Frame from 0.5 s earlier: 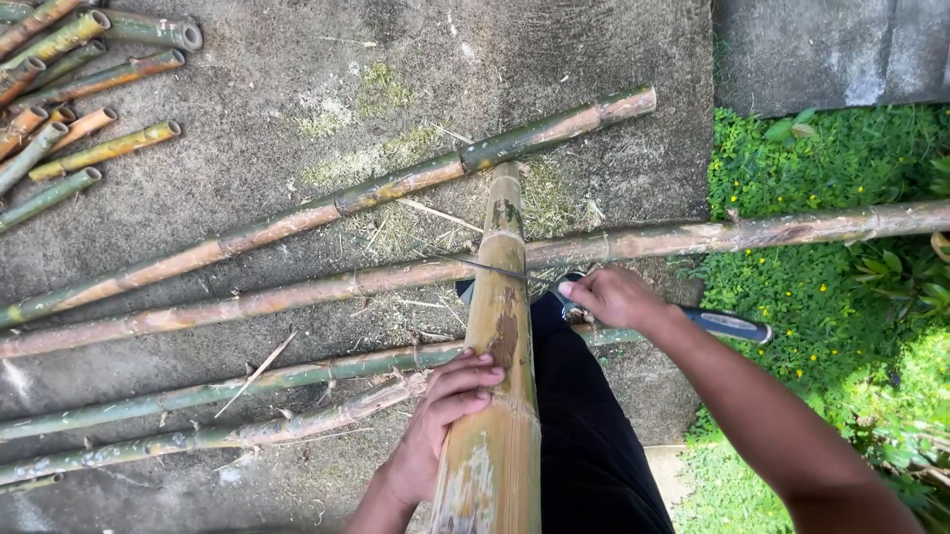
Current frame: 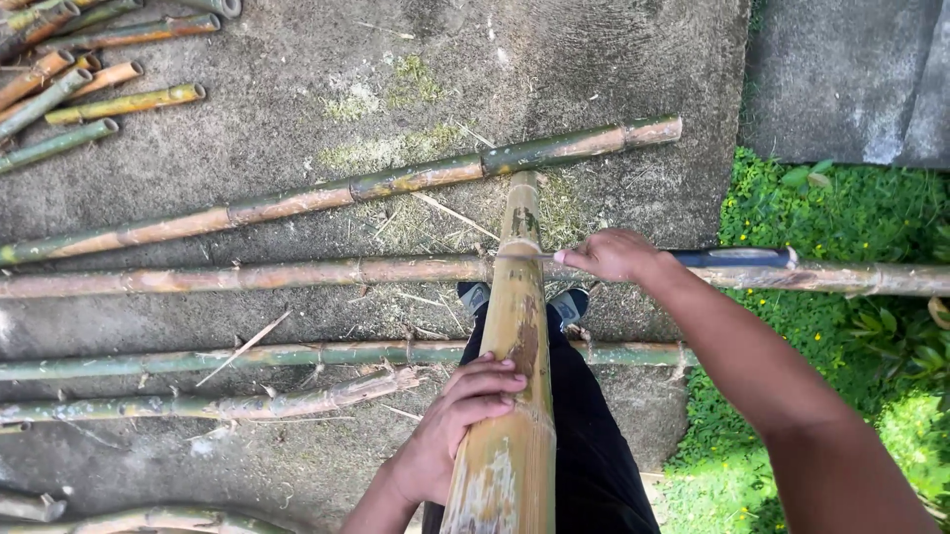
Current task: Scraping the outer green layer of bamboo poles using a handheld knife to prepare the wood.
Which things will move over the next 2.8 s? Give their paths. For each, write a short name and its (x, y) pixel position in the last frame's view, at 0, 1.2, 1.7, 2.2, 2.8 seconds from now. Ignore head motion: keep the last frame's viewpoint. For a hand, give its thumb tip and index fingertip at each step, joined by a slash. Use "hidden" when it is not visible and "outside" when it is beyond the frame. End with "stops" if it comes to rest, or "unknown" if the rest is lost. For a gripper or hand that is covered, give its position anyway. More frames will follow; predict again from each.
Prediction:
thick scraped bamboo pole: (514, 349) (511, 357) (512, 355) (521, 363) (521, 421)
long knife with dark blue handle: (661, 260) (650, 217) (656, 229) (728, 347) (732, 421)
left hand: (520, 488)/(511, 405) (523, 493)/(513, 411) (525, 495)/(516, 411) outside outside
right hand: (558, 258)/(603, 278) (542, 235)/(592, 238) (549, 241)/(599, 248) (674, 303)/(695, 325) (732, 368)/(724, 409)

